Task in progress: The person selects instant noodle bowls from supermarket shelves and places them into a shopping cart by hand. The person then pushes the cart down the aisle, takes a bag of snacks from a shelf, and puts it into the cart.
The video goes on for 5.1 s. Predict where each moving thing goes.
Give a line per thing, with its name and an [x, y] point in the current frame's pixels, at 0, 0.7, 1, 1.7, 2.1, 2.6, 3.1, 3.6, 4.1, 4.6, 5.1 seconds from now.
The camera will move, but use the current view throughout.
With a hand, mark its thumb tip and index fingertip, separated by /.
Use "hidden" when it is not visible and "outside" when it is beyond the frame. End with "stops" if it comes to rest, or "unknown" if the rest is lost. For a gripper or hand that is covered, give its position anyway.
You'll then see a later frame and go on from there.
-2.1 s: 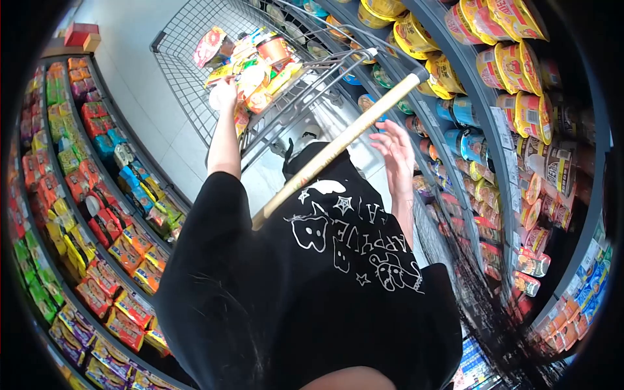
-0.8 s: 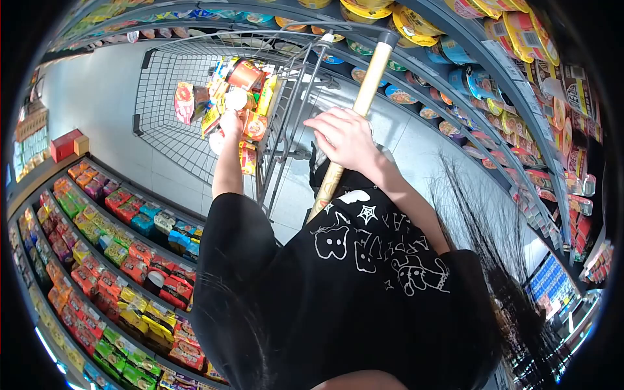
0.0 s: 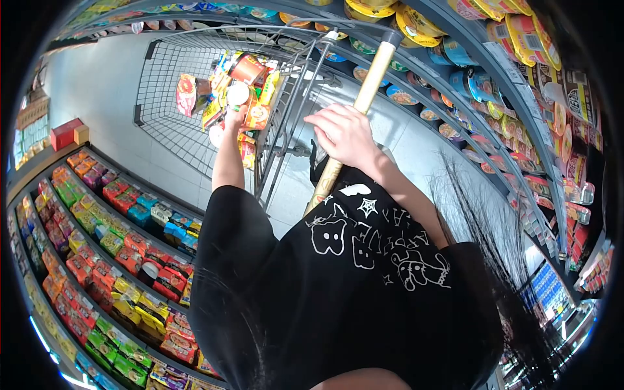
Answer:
wire shopping cart: [232, 97] [232, 97] [232, 97] [201, 112] [169, 115] [138, 99] [109, 94] [91, 94] [76, 92] [66, 89] [62, 82]
left hand: [246, 104]/[241, 111] [258, 104]/[255, 100] [276, 105]/[271, 99] [249, 126]/[249, 134] [216, 118]/[222, 121] [178, 95]/[183, 95] [131, 96]/[136, 92] [113, 103]/[112, 97] [89, 95]/[94, 96] [68, 92]/[72, 93] [65, 81]/[67, 83]
right hand: [320, 129]/[313, 121] [310, 130]/[308, 117] [302, 140]/[301, 115] [219, 146]/[226, 149] [206, 148]/[210, 143] [164, 135]/[172, 131] [122, 123]/[128, 123] [90, 122]/[97, 117] [70, 118]/[74, 114] [64, 110]/[69, 107] [56, 96]/[59, 95]

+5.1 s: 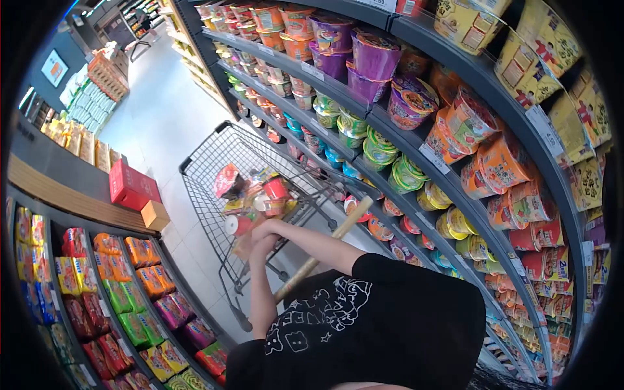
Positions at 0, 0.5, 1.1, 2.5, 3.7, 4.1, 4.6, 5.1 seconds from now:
wire shopping cart: [249, 205] [236, 177] [209, 148] [187, 103] [174, 97] [169, 97] [162, 97] [158, 89]
left hand: [280, 235]/[277, 239] [270, 206]/[272, 204] [234, 172]/[235, 174] [196, 118]/[196, 122] [185, 108]/[185, 114] [178, 108]/[181, 113] [176, 109]/[178, 112] [161, 95]/[163, 98]
right hand: [255, 250]/[261, 254] [243, 216]/[248, 219] [212, 183]/[218, 184] [187, 125]/[189, 127] [181, 115]/[186, 115] [175, 114]/[178, 115] [164, 110]/[168, 110] [161, 107]/[165, 108]

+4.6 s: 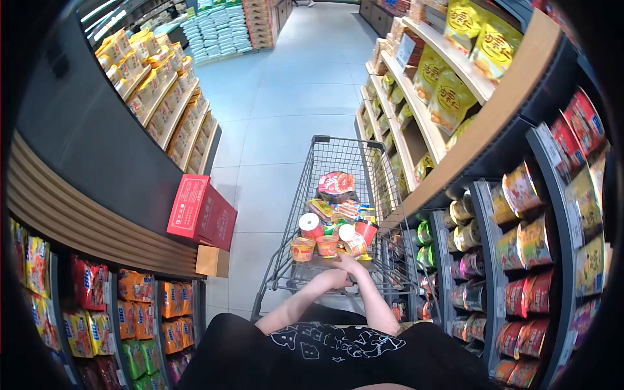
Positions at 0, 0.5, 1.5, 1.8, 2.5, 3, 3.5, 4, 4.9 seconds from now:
wire shopping cart: [336, 216] [333, 182] [325, 145] [327, 134] [328, 117] [327, 108] [329, 104] [322, 102] [319, 98]
left hand: [348, 284]/[347, 281] [340, 225]/[339, 229] [305, 140]/[302, 140] [307, 125]/[303, 130] [323, 116]/[318, 120] [328, 104]/[324, 107] [322, 108]/[317, 111] [317, 99]/[313, 105] [315, 99]/[310, 104]
right hand: [329, 264]/[333, 259] [320, 217]/[324, 214] [367, 163]/[373, 162] [367, 152]/[372, 153] [364, 120]/[369, 120] [361, 110]/[366, 111] [360, 102]/[365, 104] [355, 118]/[362, 123] [351, 107]/[358, 110]

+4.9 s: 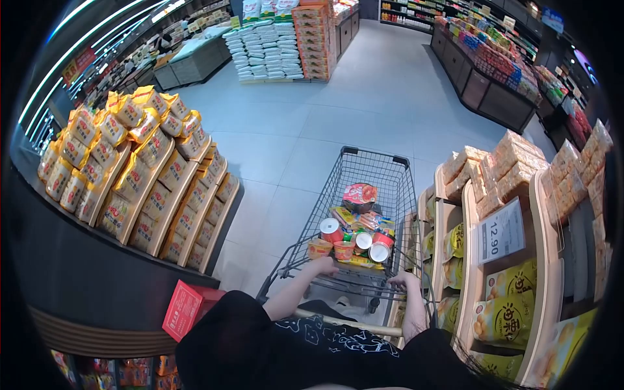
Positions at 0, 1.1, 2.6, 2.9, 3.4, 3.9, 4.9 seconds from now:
yellow bag of chestnuts: [505, 324] [505, 324] [493, 322] [477, 332] [379, 352] [344, 362] [338, 349]
left hand: [338, 272]/[331, 273] [368, 280]/[368, 274] [379, 287]/[382, 284] [379, 287]/[384, 284] [388, 298]/[397, 292] [347, 343]/[355, 347] [307, 338]/[322, 339]
right hand: [387, 283]/[396, 285] [369, 276]/[377, 272] [493, 332]/[497, 324] [467, 357]/[471, 354] outside outside [298, 368]/[301, 359]

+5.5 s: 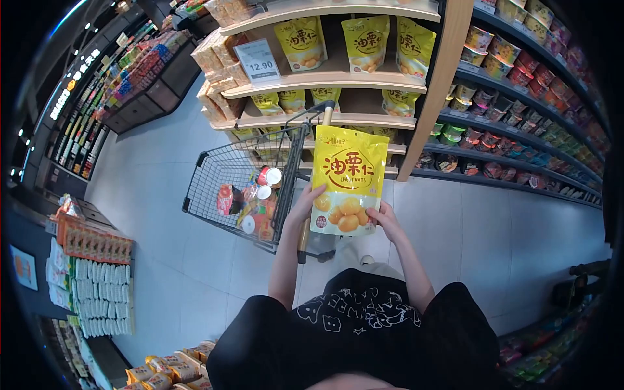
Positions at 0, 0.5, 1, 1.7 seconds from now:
yellow bag of chestnuts: [348, 180] [343, 179] [339, 152] [339, 141]
left hand: [323, 184]/[328, 180] [320, 188]/[324, 181] [327, 192]/[324, 178] [331, 166]/[326, 154]
right hand: [368, 207]/[366, 206] [364, 206]/[364, 195] [360, 178]/[360, 170] [364, 152]/[364, 140]

